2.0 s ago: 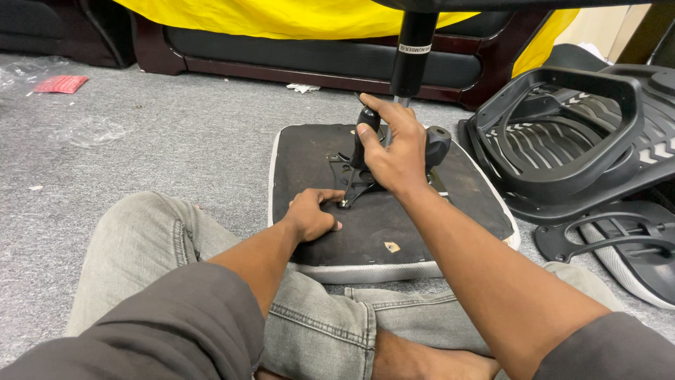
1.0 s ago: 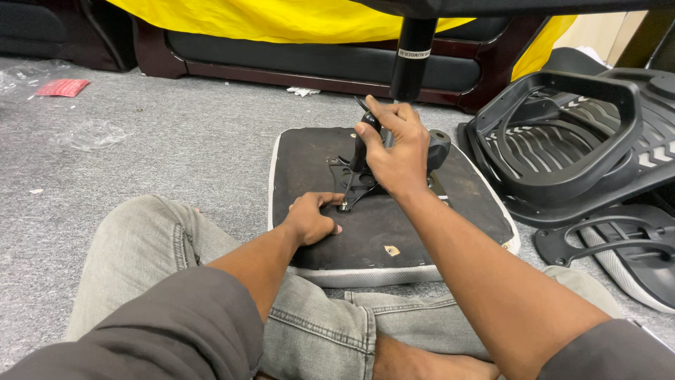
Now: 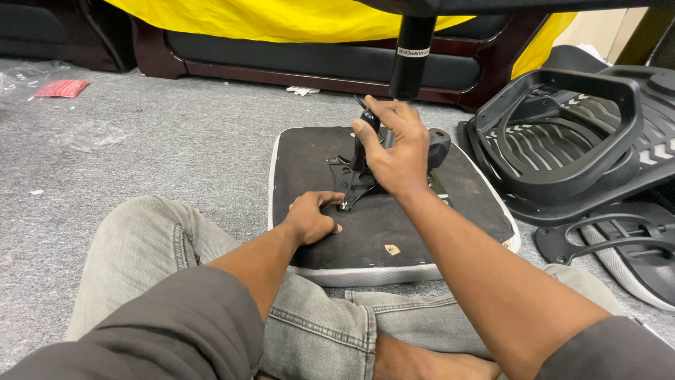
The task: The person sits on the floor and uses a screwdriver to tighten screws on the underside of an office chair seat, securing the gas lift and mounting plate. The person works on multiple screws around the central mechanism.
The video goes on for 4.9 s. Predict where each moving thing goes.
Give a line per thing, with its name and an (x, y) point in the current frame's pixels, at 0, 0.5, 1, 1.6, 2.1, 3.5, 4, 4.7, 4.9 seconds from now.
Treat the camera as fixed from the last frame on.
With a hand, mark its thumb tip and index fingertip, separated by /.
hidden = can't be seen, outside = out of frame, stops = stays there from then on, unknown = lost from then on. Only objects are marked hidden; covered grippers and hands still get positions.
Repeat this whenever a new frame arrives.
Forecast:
right hand: (358, 126)/(366, 98) (353, 132)/(364, 106) (360, 131)/(368, 103) (357, 134)/(365, 103) (351, 131)/(364, 106) (358, 130)/(368, 107) (363, 130)/(366, 100) (362, 139)/(362, 94) (367, 138)/(363, 95)

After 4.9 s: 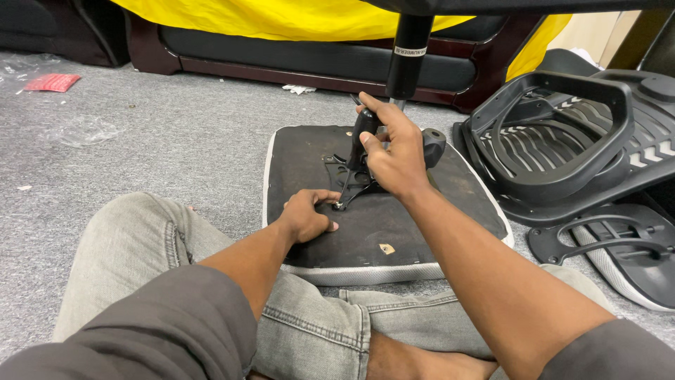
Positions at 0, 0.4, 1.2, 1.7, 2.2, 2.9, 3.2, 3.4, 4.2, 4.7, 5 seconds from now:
black-handled screwdriver: (358, 153) (399, 168) (406, 212) (408, 215) (408, 215) (399, 218) stops
small silver screw: (339, 204) (339, 204) (340, 207) (340, 204) (361, 216) (440, 210) (485, 208) (526, 213) hidden hidden hidden
left hand: (336, 226)/(339, 197) (337, 214)/(340, 198) (337, 208)/(338, 199) (339, 203)/(340, 199) (361, 217)/(361, 213) (432, 209)/(435, 196) (474, 211)/(476, 192) (502, 219)/(506, 200) (536, 253)/(541, 238) (507, 247)/(522, 237) (503, 265)/(504, 246)
right hand: (365, 137)/(361, 93) (423, 146)/(435, 121) (445, 208)/(453, 204) (444, 215)/(449, 205) (426, 213)/(430, 203) (442, 218)/(440, 206) (490, 213)/(490, 205) (530, 217)/(530, 211) (615, 312)/(616, 309) (618, 323)/(617, 319) (614, 287)/(612, 279)

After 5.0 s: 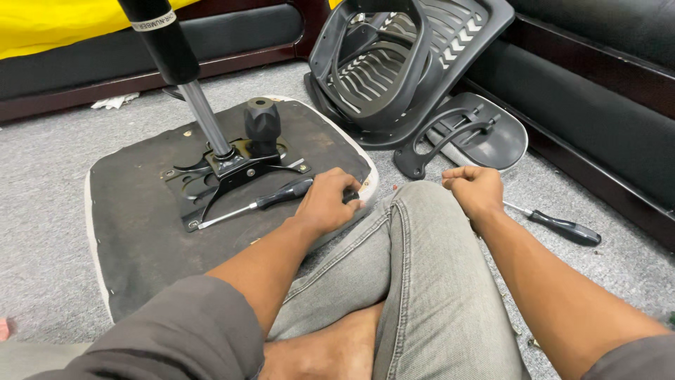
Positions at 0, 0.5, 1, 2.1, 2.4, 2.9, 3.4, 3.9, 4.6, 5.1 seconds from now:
black-handled screwdriver: (262, 203) (262, 203) (262, 203) (262, 203) (262, 203) (262, 203) (195, 224) (204, 222) (226, 196) (235, 172)
office chair seat with gas lift and base: (229, 192) (230, 191) (227, 192) (205, 200) (191, 202) (181, 204) (172, 207) stops
left hand: (361, 206)/(358, 189) (324, 250)/(345, 203) (289, 260)/(318, 206) (227, 297)/(260, 242) (196, 300)/(222, 246) (215, 273)/(188, 236) (185, 242)/(179, 221) (186, 238)/(186, 228) (205, 220)/(196, 212) (220, 224)/(220, 218)
right hand: (448, 184)/(446, 178) (374, 169)/(377, 156) (348, 179)/(366, 160) (347, 218)/(359, 212) (336, 226)/(355, 218) (329, 227)/(347, 225) (295, 228)/(301, 216) (240, 233)/(259, 205) (223, 185)/(237, 179) (204, 157)/(234, 131)

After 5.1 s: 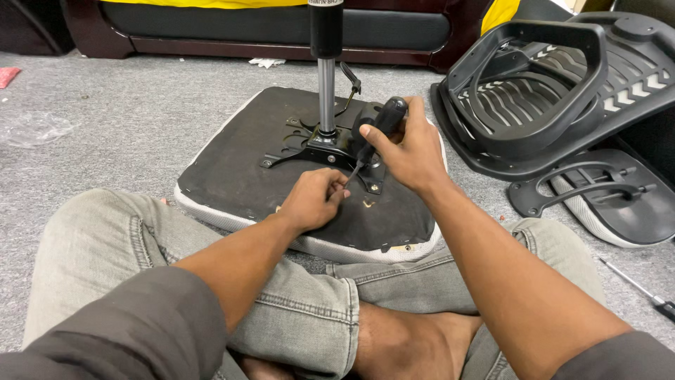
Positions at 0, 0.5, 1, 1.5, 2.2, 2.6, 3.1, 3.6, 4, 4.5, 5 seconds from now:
black-handled screwdriver: (368, 151) (387, 137) (396, 131) (392, 131) (380, 132) (390, 134) (387, 134) (387, 133) (389, 133) (385, 136) (392, 136)
left hand: (345, 192)/(345, 187) (368, 197)/(367, 177) (373, 207)/(371, 181) unknown
right hand: (364, 128)/(396, 113) (374, 121)/(405, 79) (384, 115)/(414, 75) (378, 107)/(415, 78) (370, 107)/(390, 79) (388, 106)/(403, 80) (388, 102)/(396, 69) (386, 97)/(395, 67) (387, 96)/(396, 72) (384, 103)/(392, 79) (395, 101)/(401, 78)

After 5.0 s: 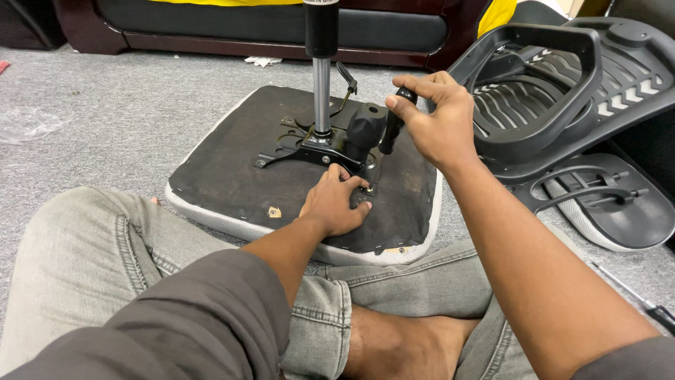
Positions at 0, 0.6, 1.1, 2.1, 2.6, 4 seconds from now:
right hand: (393, 104)/(399, 80) (398, 98)/(399, 69) (400, 102)/(402, 68) (383, 97)/(387, 71) (391, 95)/(387, 67) (387, 100)/(397, 78)

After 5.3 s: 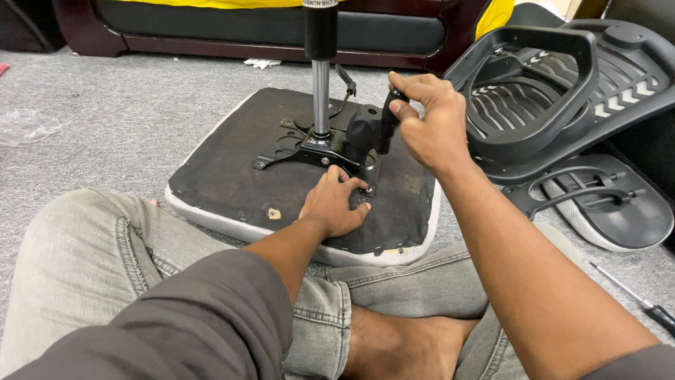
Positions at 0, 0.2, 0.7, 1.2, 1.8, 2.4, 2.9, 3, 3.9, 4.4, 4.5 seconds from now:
right hand: (393, 106)/(391, 76) (383, 109)/(386, 81) (378, 106)/(382, 84) (391, 102)/(395, 80) (389, 103)/(388, 78) (385, 104)/(392, 83) (389, 101)/(391, 80) (394, 98)/(395, 71) (390, 106)/(392, 71) (389, 114)/(390, 78) (384, 113)/(388, 83)

